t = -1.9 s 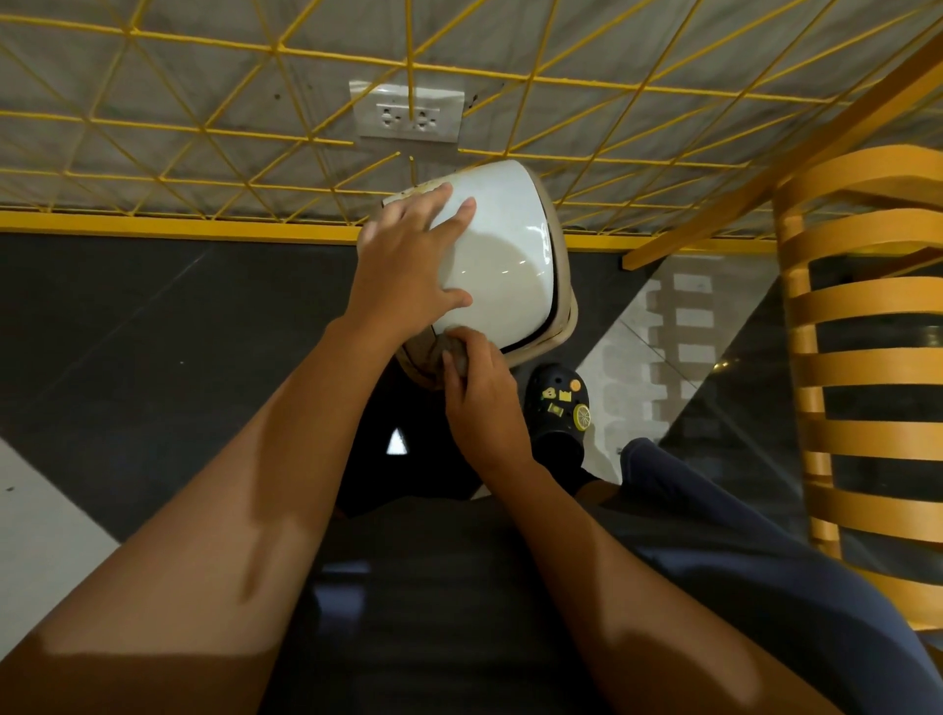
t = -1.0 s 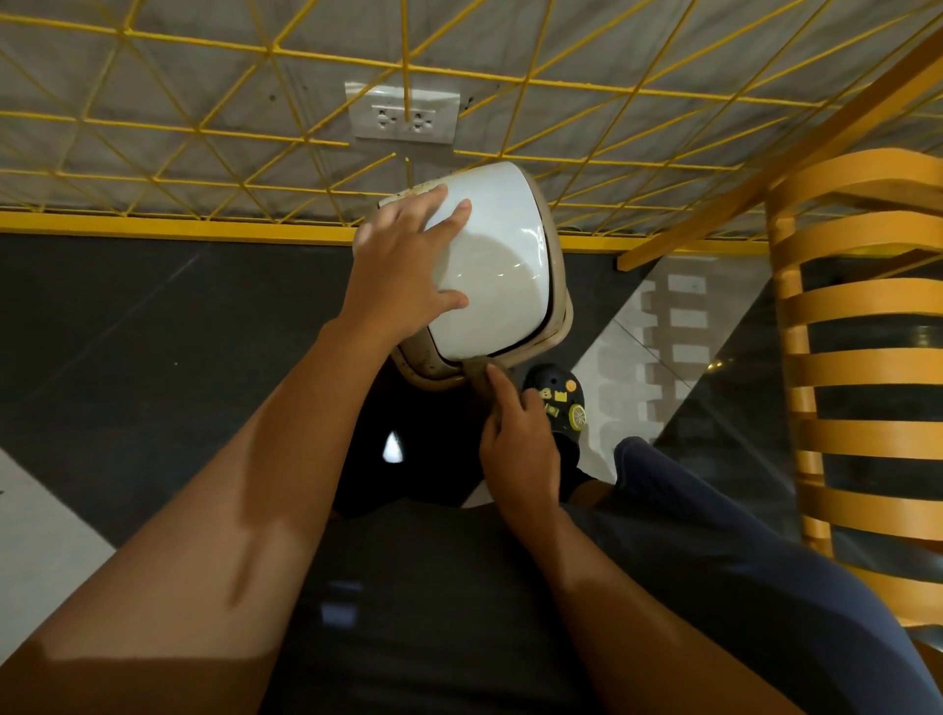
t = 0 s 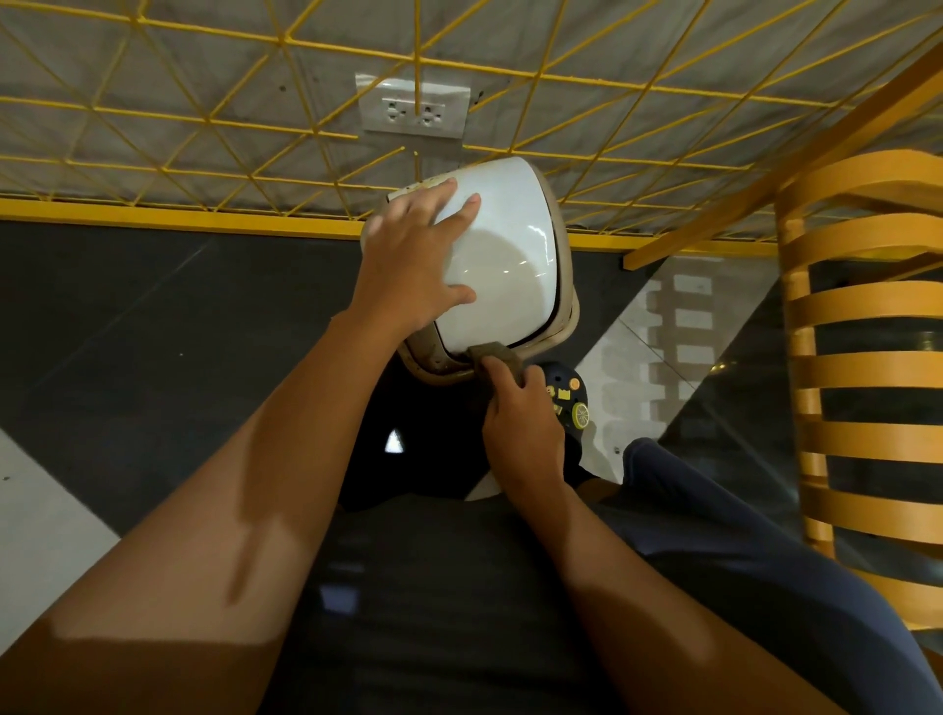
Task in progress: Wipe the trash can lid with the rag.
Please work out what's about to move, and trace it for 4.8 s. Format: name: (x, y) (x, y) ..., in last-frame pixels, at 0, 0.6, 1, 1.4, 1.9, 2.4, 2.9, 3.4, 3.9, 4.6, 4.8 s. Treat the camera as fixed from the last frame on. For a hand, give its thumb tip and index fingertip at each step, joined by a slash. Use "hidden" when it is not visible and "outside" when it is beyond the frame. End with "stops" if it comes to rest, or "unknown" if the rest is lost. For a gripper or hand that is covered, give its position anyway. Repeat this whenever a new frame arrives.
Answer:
gray-brown rag: (495, 360) (480, 373) (454, 374) (418, 372) (510, 363) (541, 363) (556, 356) (532, 363) (564, 312) (544, 339) (532, 345)
left hand: (476, 290)/(474, 190) (477, 295)/(478, 193) (477, 296)/(480, 195) (476, 294)/(481, 195) (476, 296)/(482, 196) (476, 295)/(484, 197) (477, 295)/(485, 196) (476, 294)/(484, 195) (476, 295)/(484, 196) (450, 293)/(474, 195) (459, 291)/(470, 196)
right hand: (495, 390)/(488, 351) (475, 409)/(473, 370) (441, 411)/(443, 375) (414, 409)/(414, 369) (516, 392)/(502, 350) (547, 397)/(545, 344) (563, 381)/(562, 336) (531, 365)/(549, 332) (573, 302)/(574, 275) (554, 327)/(557, 298) (538, 338)/(551, 310)

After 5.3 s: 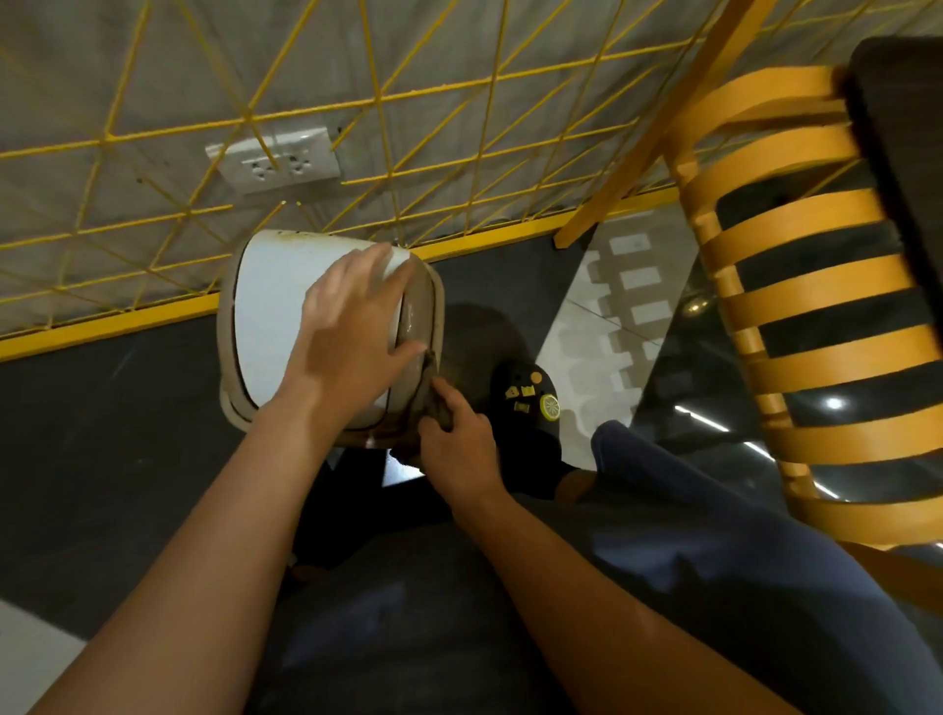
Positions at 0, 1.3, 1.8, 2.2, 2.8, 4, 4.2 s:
gray-brown rag: (424, 407) (431, 309) (434, 300) (441, 404) (443, 363) (426, 410) (420, 419)
left hand: (422, 339)/(405, 262) (393, 351)/(395, 264) (395, 347)/(389, 259) stops
right hand: (423, 417)/(429, 373) (430, 311)/(431, 285) (433, 305)/(437, 282) (450, 397)/(464, 376) (430, 343)/(444, 336) (412, 416)/(435, 414) (406, 418)/(429, 424)

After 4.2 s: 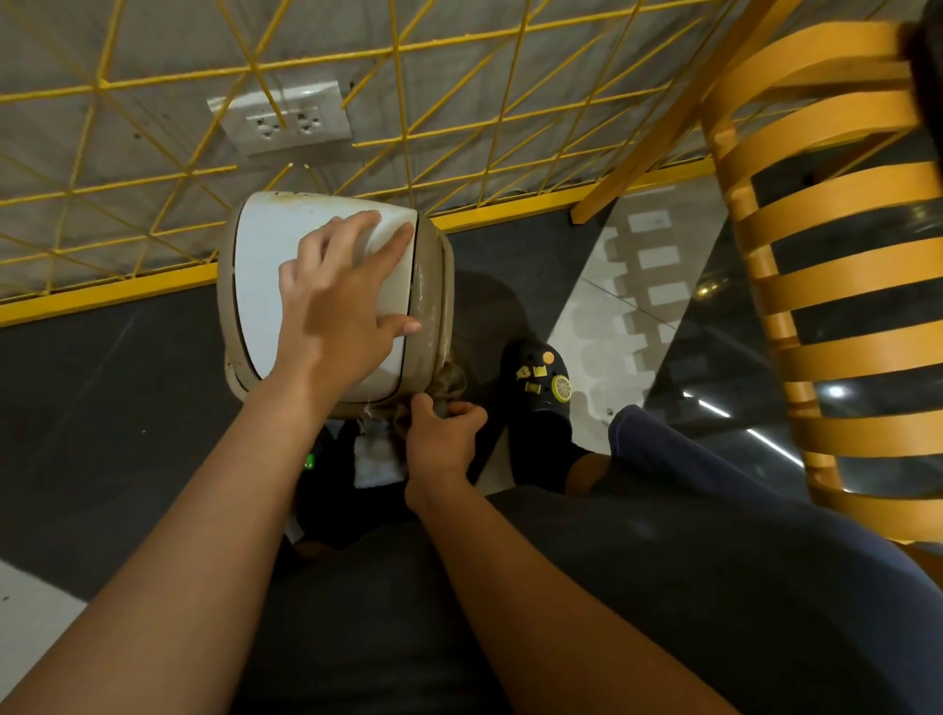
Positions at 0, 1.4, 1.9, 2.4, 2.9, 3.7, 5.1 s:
gray-brown rag: (433, 398) (450, 385) (462, 319) (450, 394) (484, 338) (451, 345) (438, 316)
left hand: (414, 324)/(401, 226) (415, 317)/(404, 220) (413, 315)/(400, 218) (411, 314)/(399, 218) (407, 321)/(398, 227) (408, 330)/(411, 237) (395, 336)/(402, 240)
right hand: (419, 396)/(442, 404) (436, 355)/(456, 347) (439, 286)/(465, 285) (446, 362)/(470, 345) (502, 302)/(517, 315) (445, 333)/(448, 329) (439, 335)/(440, 294)

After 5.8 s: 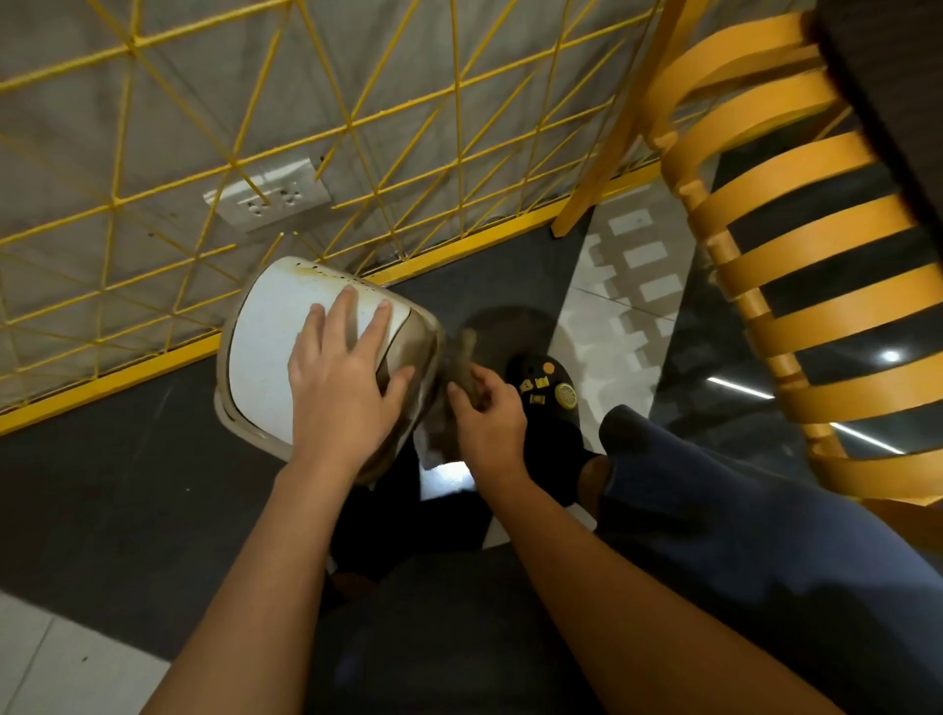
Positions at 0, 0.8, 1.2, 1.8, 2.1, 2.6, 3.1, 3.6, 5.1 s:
gray-brown rag: (448, 395) (435, 335) (429, 378) (441, 372) (439, 414) (483, 388) (461, 358) (393, 332) (336, 300)
left hand: (409, 362)/(384, 299) (397, 363)/(383, 299) (396, 362)/(384, 299) (382, 387)/(392, 319) (380, 427)/(405, 333) (475, 422)/(470, 373) (369, 356)/(350, 315) (353, 370)/(308, 325) (354, 369)/(307, 324)
right hand: (452, 386)/(461, 365) (437, 317)/(429, 298) (420, 372)/(440, 371) (431, 345)/(430, 350) (438, 398)/(439, 394) (493, 379)/(465, 378) (460, 349)/(452, 326) (396, 341)/(402, 306) (353, 316)/(346, 272)

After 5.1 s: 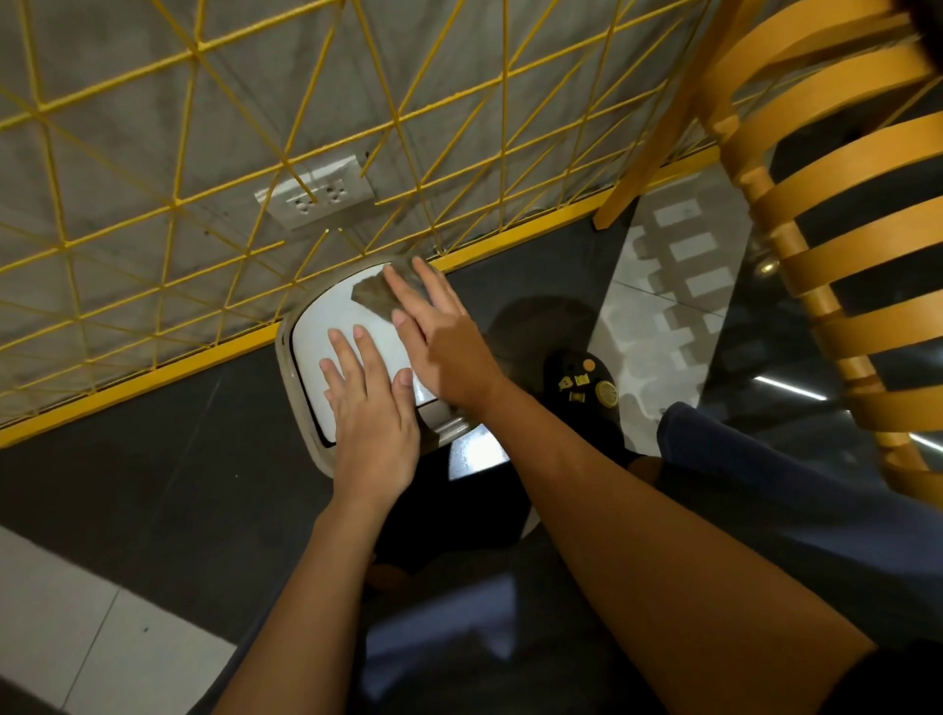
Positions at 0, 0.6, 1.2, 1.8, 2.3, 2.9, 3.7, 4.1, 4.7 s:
gray-brown rag: (383, 296) (467, 364) (485, 408) (487, 385) (462, 442) (480, 390) (473, 360) (471, 392) (472, 334)
left hand: (401, 366)/(355, 320) (404, 364)/(355, 320) (456, 373)/(363, 319) (457, 373)/(362, 319) (457, 373)/(365, 320) (440, 389)/(359, 319) (439, 415)/(364, 325) stops
right hand: (400, 313)/(393, 268) (473, 375)/(477, 338) (482, 391)/(488, 381) (474, 362)/(483, 354) (470, 420)/(488, 414) (462, 376)/(474, 350) (459, 332)/(477, 330) (455, 374)/(473, 369) (455, 309)/(474, 303)

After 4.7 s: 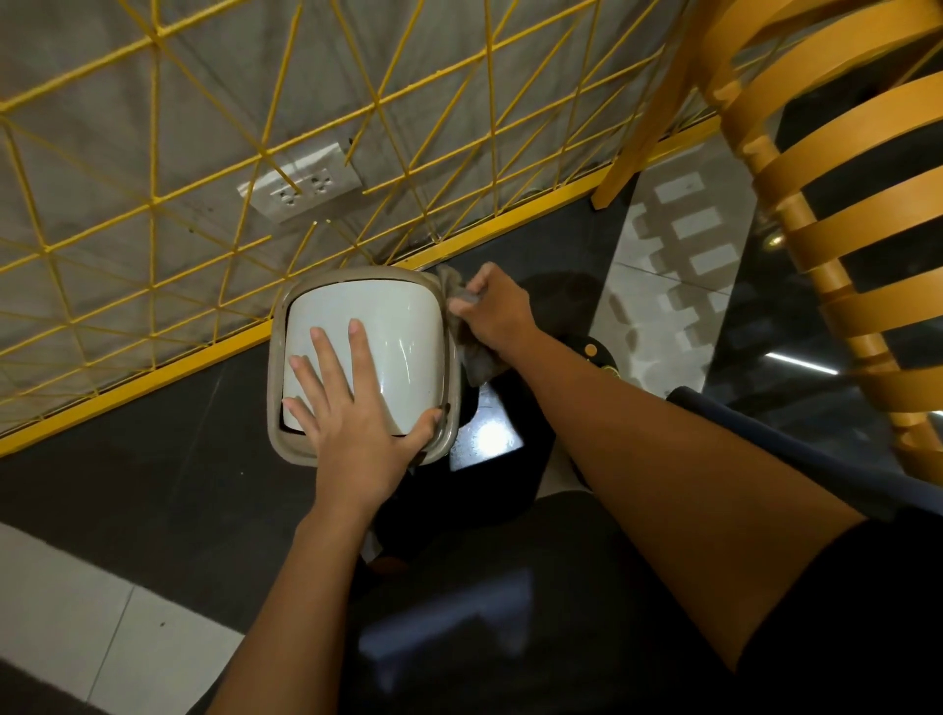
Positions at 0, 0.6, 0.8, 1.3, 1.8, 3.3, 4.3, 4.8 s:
gray-brown rag: (467, 324) (464, 428) (444, 464) (458, 395) (439, 423) (498, 366) (439, 327) (440, 347)
left hand: (436, 404)/(352, 319) (434, 409)/(352, 314) (424, 435)/(374, 322) (394, 393)/(370, 327) (394, 395)/(371, 328) (448, 314)/(441, 277) (448, 367)/(421, 290) (448, 381)/(422, 298)
right hand: (448, 299)/(468, 292) (443, 402)/(454, 391) (434, 421)/(445, 421) (449, 389)/(461, 376) (436, 410)/(445, 387) (485, 345)/(493, 327) (458, 338)/(449, 304) (455, 344)/(442, 312)

